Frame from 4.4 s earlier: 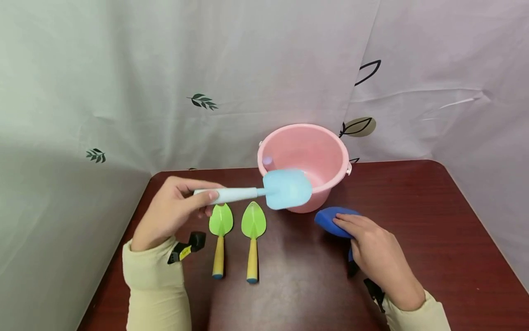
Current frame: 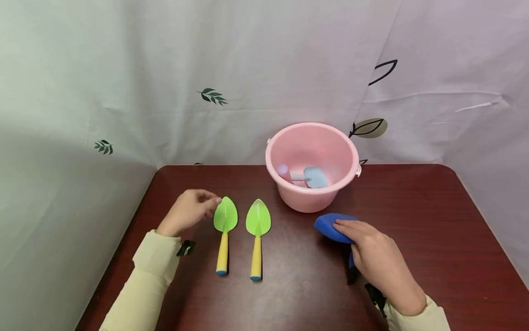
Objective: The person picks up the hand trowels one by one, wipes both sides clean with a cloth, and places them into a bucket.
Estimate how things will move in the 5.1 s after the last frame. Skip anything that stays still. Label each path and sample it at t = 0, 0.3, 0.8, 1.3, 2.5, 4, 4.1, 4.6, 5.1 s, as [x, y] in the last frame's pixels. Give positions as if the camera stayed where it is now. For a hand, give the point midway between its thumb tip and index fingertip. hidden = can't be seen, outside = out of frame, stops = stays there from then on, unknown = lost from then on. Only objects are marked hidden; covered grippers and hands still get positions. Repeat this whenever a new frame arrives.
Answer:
green trowel with yellow handle: [225, 234] [225, 234] [225, 234] [225, 233] [225, 232] [247, 240] [252, 243] [276, 252] [289, 252]
left hand: [214, 202] [215, 228] [218, 243] [222, 249] [221, 250] [239, 258] [244, 262] [266, 273] [275, 275]
right hand: [342, 234] [343, 235] [343, 234] [342, 235] [340, 235] [341, 234] [342, 233] [340, 232] [331, 238]

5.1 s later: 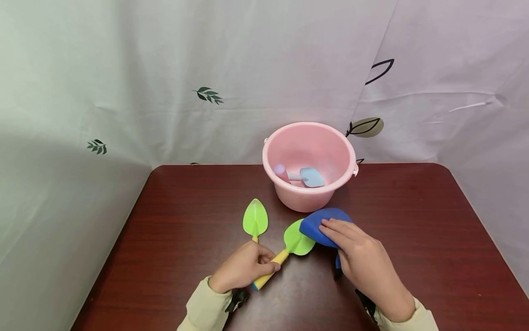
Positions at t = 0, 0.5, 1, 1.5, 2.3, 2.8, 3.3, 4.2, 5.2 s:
green trowel with yellow handle: [287, 252] [294, 247] [298, 247] [296, 248] [281, 237] [285, 239] [292, 240] [294, 243] [279, 238]
blue cloth: [329, 229] [329, 230] [333, 233] [338, 228] [346, 221] [334, 223] [330, 227] [335, 230] [350, 222]
left hand: [272, 275] [281, 266] [283, 266] [281, 265] [265, 255] [270, 256] [276, 256] [278, 260] [264, 257]
right hand: [328, 237] [315, 246] [313, 248] [329, 239] [346, 224] [331, 232] [316, 242] [319, 243] [349, 225]

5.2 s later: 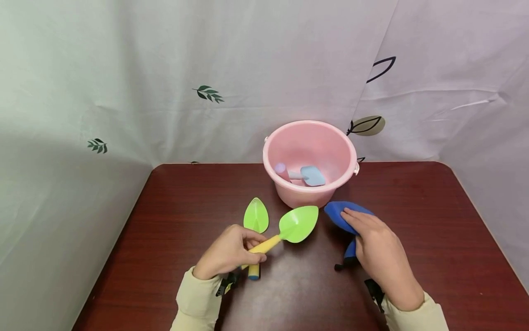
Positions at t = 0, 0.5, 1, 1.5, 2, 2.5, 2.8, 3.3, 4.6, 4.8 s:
green trowel with yellow handle: [279, 237] [280, 235] [290, 240] [294, 237] [287, 244] [291, 246] [293, 242] [289, 239] [291, 247] [291, 247]
blue cloth: [350, 222] [347, 220] [341, 221] [328, 226] [318, 230] [321, 230] [324, 227] [342, 223] [323, 232] [324, 232]
left hand: [264, 256] [265, 250] [274, 255] [277, 255] [282, 262] [282, 261] [280, 261] [273, 258] [283, 262] [284, 261]
right hand: [350, 224] [347, 223] [342, 226] [322, 234] [306, 247] [306, 247] [316, 240] [340, 227] [307, 249] [310, 251]

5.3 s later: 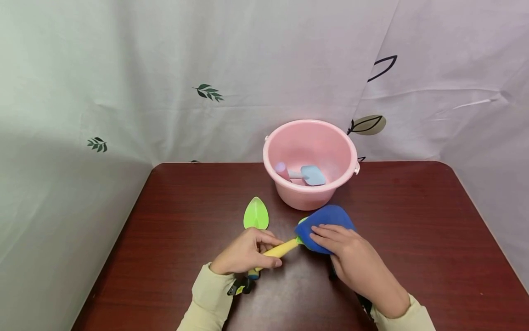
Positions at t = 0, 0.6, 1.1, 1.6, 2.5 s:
green trowel with yellow handle: [296, 243] [290, 245] [280, 247] [259, 180] [278, 142]
blue cloth: [326, 230] [341, 227] [347, 227] stops
left hand: [281, 261] [273, 262] [260, 260] [240, 193] [271, 142]
right hand: [318, 245] [337, 234] [344, 231] [343, 232] [339, 234]

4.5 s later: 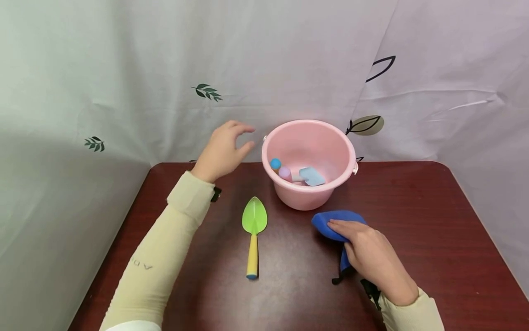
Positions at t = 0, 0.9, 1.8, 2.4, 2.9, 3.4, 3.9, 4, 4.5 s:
green trowel with yellow handle: [254, 235] [254, 235] [254, 235] [255, 234] [253, 230] [260, 233] [273, 245] [277, 246] [291, 240]

